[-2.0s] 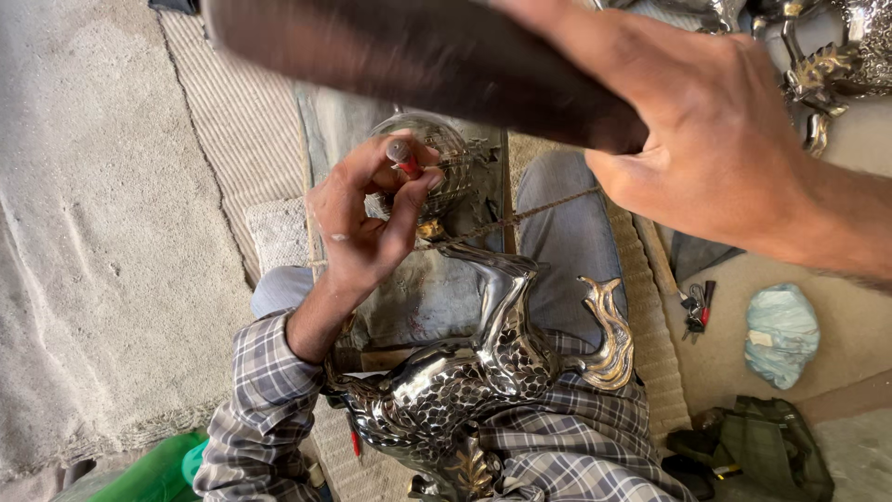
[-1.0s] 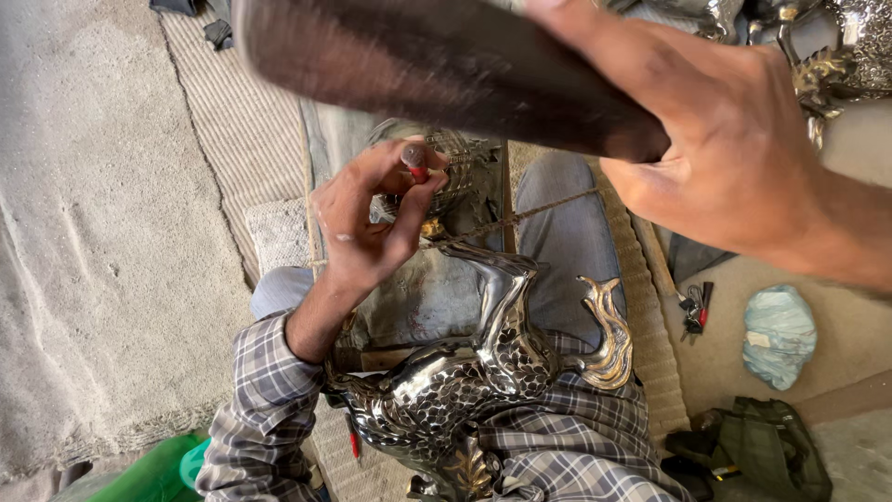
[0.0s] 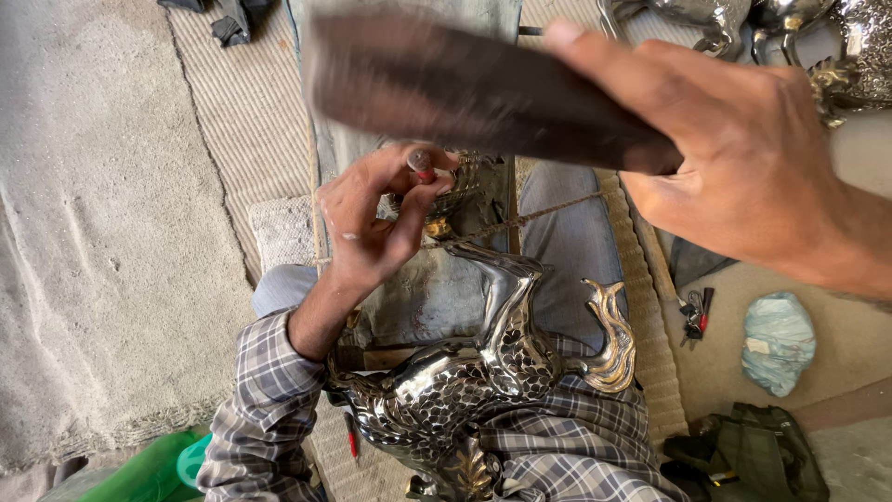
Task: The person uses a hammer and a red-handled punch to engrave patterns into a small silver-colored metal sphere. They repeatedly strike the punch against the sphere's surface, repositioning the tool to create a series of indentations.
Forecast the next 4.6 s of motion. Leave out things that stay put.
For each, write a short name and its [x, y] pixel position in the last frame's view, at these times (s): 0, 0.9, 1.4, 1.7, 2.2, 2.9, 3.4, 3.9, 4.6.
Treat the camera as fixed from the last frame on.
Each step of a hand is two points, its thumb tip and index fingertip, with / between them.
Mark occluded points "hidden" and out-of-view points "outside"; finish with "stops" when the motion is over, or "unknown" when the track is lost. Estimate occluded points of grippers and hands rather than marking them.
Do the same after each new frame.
dark wooden mallet block: [523, 100] [531, 126] [526, 67] [535, 122] [537, 76] [553, 98] [627, 83] [689, 131] [621, 66]
red-handled metal punch: [425, 173] [429, 176] [434, 167] [437, 175] [445, 162] [457, 164] [406, 158] [476, 161] [492, 156]
left hand: [434, 183]/[428, 161] [440, 179]/[430, 152] [444, 175]/[434, 147] [450, 176]/[437, 159] [453, 177]/[443, 145] [470, 175]/[462, 149] [433, 167]/[424, 143] [490, 181]/[492, 129] [493, 180]/[498, 136]
right hand: [628, 121]/[552, 71] [640, 131]/[568, 73] [628, 117]/[574, 40] [671, 123]/[558, 74] [644, 106]/[563, 33] [666, 112]/[580, 22] [672, 170]/[685, 40] [711, 185]/[759, 89] [679, 145]/[657, 39]

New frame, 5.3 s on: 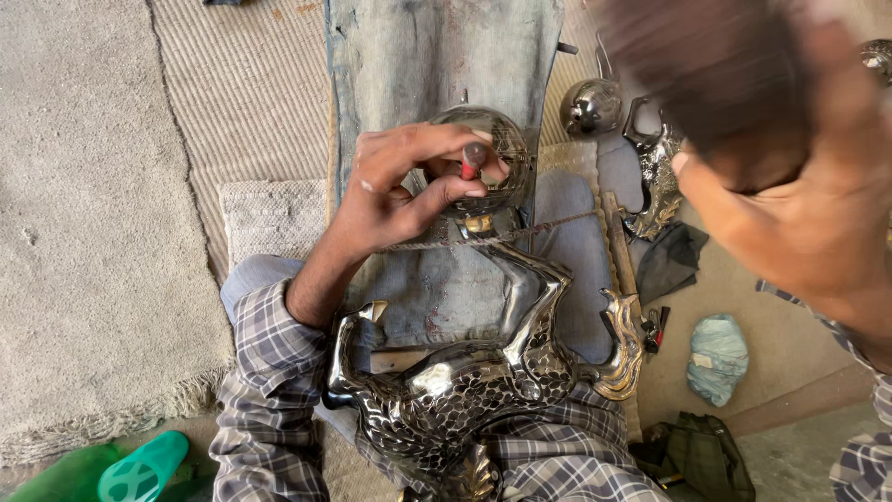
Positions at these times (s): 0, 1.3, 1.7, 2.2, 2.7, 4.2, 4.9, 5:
dark wooden mallet block: [718, 84] [570, 104] [560, 147] [582, 113] [615, 119] [582, 275] [555, 204] [529, 205]
red-handled metal punch: [471, 167] [459, 166] [458, 172] [457, 179] [365, 146] [375, 189] [413, 214] [405, 212]
left hand: [475, 190]/[481, 144] [468, 187]/[473, 164] [455, 194]/[458, 146] [480, 190]/[489, 162] [399, 166]/[377, 117] [398, 207]/[374, 156] [412, 227]/[426, 182] [408, 227]/[419, 178]
right hand: [691, 155]/[738, 58] [685, 125]/[618, 53] [714, 136]/[618, 110] [701, 137]/[633, 54] [652, 186]/[656, 86] [541, 315]/[560, 293] [556, 272]/[615, 197] [551, 252]/[596, 187]

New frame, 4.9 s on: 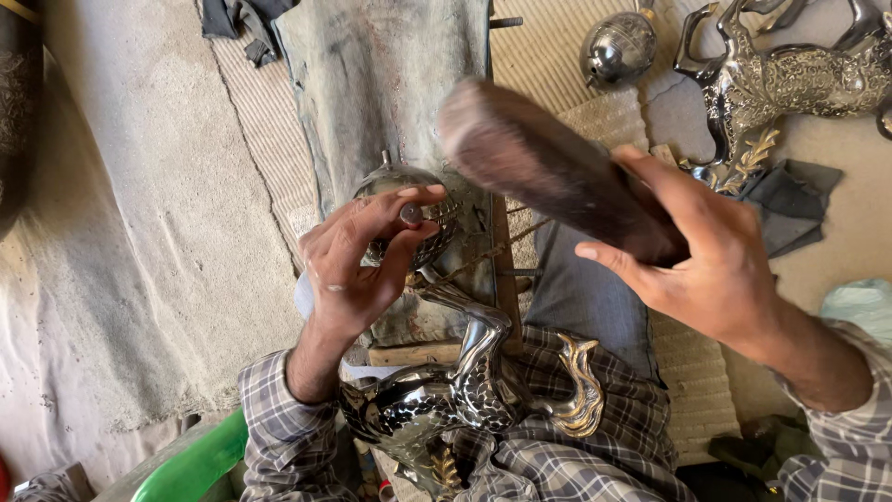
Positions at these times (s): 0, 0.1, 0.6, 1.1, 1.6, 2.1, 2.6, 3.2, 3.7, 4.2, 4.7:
dark wooden mallet block: [571, 179] [545, 183] [508, 166] [507, 177] [526, 145] [562, 102] [617, 96] [644, 137] [738, 55] [563, 159] [608, 156]
red-handled metal punch: [413, 219] [412, 216] [422, 220] [425, 215] [428, 209] [429, 204] [374, 235] [461, 212] [488, 201] [488, 211] [503, 209]
left hand: [424, 227]/[408, 191] [426, 225]/[410, 185] [420, 233]/[415, 226] [433, 220]/[426, 198] [434, 219]/[434, 191] [426, 215]/[422, 181] [401, 251]/[363, 206] [476, 225]/[463, 190] [492, 220]/[483, 183] [498, 212]/[496, 187] [516, 216]/[513, 193]
right hand: [591, 251]/[636, 162] [590, 227]/[607, 154] [583, 200]/[592, 142] [606, 175]/[547, 148] [604, 180]/[600, 102] [613, 180]/[600, 94] [648, 187]/[674, 62] [715, 185]/[727, 117] [688, 162]/[622, 113] [705, 157]/[603, 109] [749, 160]/[633, 104]

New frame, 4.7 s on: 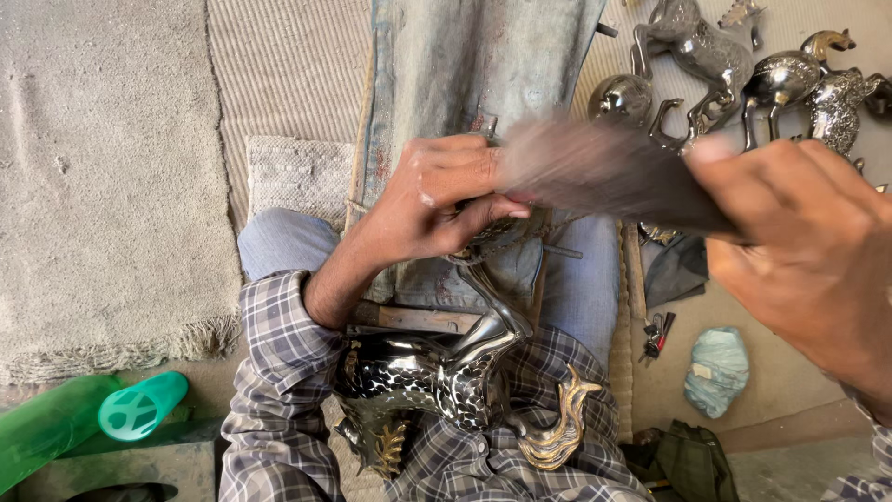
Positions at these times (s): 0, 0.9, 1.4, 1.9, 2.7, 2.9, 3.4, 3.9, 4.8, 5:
dark wooden mallet block: [627, 179] [739, 149] [634, 194] [804, 122] [760, 96] [814, 80] [638, 165] [728, 149] [679, 157] [660, 142]
red-handled metal punch: [519, 202] [537, 201] [535, 194] [532, 187] [536, 196] [539, 195] [543, 198] [559, 200] [527, 185] [522, 195]
left hand: [524, 212]/[540, 187] [525, 220]/[554, 178] [521, 224]/[549, 198] [526, 210]/[544, 161] [526, 218]/[552, 178] [525, 220]/[547, 178] [538, 221]/[559, 193] [541, 221]/[564, 189] [531, 215]/[533, 156] [528, 225]/[531, 174]
right hand: [711, 214]/[701, 133] [755, 212]/[811, 152] [719, 210]/[692, 161] [748, 197]/[852, 130] [686, 200]/[802, 63] [691, 200]/[717, 112] [728, 204]/[730, 122] [738, 213]/[791, 94] [772, 172]/[742, 102] [785, 153]/[740, 92]

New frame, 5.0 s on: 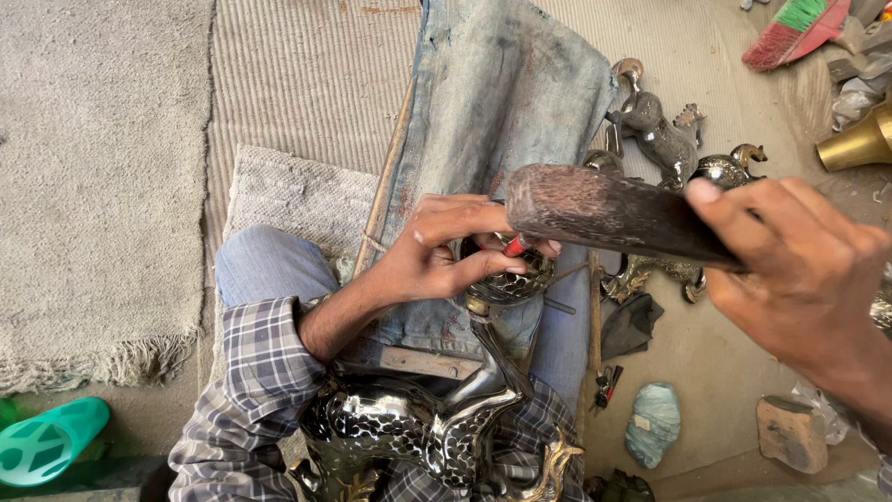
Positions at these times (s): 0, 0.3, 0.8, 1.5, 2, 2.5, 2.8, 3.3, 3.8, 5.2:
dark wooden mallet block: [634, 218] [605, 223] [657, 158] [727, 135] [622, 225] [629, 232] [634, 192] [604, 201] [659, 146] [595, 185]
red-handled metal punch: [516, 247] [509, 255] [519, 246] [521, 249] [518, 245] [514, 241] [512, 239] [511, 243] [514, 241] [462, 200]
left hand: [515, 275]/[529, 230] [514, 276]/[532, 243] [510, 277]/[528, 242] [518, 280]/[540, 238] [516, 278]/[530, 248] [519, 267]/[530, 249] [512, 267]/[530, 230] [513, 267]/[534, 233] [510, 272]/[527, 241] [475, 225]/[477, 184]
right hand: [728, 243]/[708, 191] [710, 254]/[673, 195] [697, 246]/[700, 152] [700, 237]/[688, 165] [728, 249]/[689, 172] [745, 252]/[660, 186] [731, 220]/[692, 145] [696, 235]/[648, 147] [722, 230]/[697, 123] [690, 244]/[678, 156]

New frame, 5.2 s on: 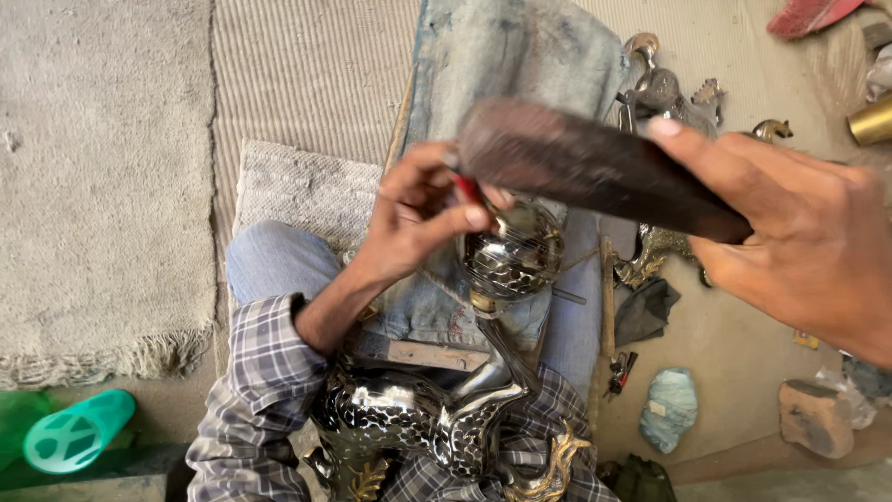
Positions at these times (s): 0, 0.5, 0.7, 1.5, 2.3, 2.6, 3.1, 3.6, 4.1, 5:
dark wooden mallet block: [606, 170] [587, 291] [575, 259] [530, 200] [560, 193] [538, 241] [530, 190] [604, 111] [546, 214] [573, 155]
red-handled metal punch: [468, 190] [461, 228] [432, 245] [435, 260] [450, 265] [444, 259] [434, 248] [454, 247] [459, 256] [449, 242]
left hand: [483, 215]/[483, 172] [471, 256]/[469, 189] [442, 256]/[440, 203] [447, 273]/[437, 240] [463, 274]/[457, 247] [446, 271]/[441, 256] [449, 263]/[437, 217] [468, 264]/[456, 208] [469, 270]/[465, 224] [464, 262]/[447, 205]
right hand: [707, 228]/[695, 138] [528, 319]/[555, 294] [542, 323]/[570, 288] [613, 246]/[589, 181] [616, 253]/[615, 149] [621, 260]/[570, 200] [640, 241]/[594, 158] [642, 230]/[668, 91] [635, 232]/[567, 156] [663, 200]/[643, 86]

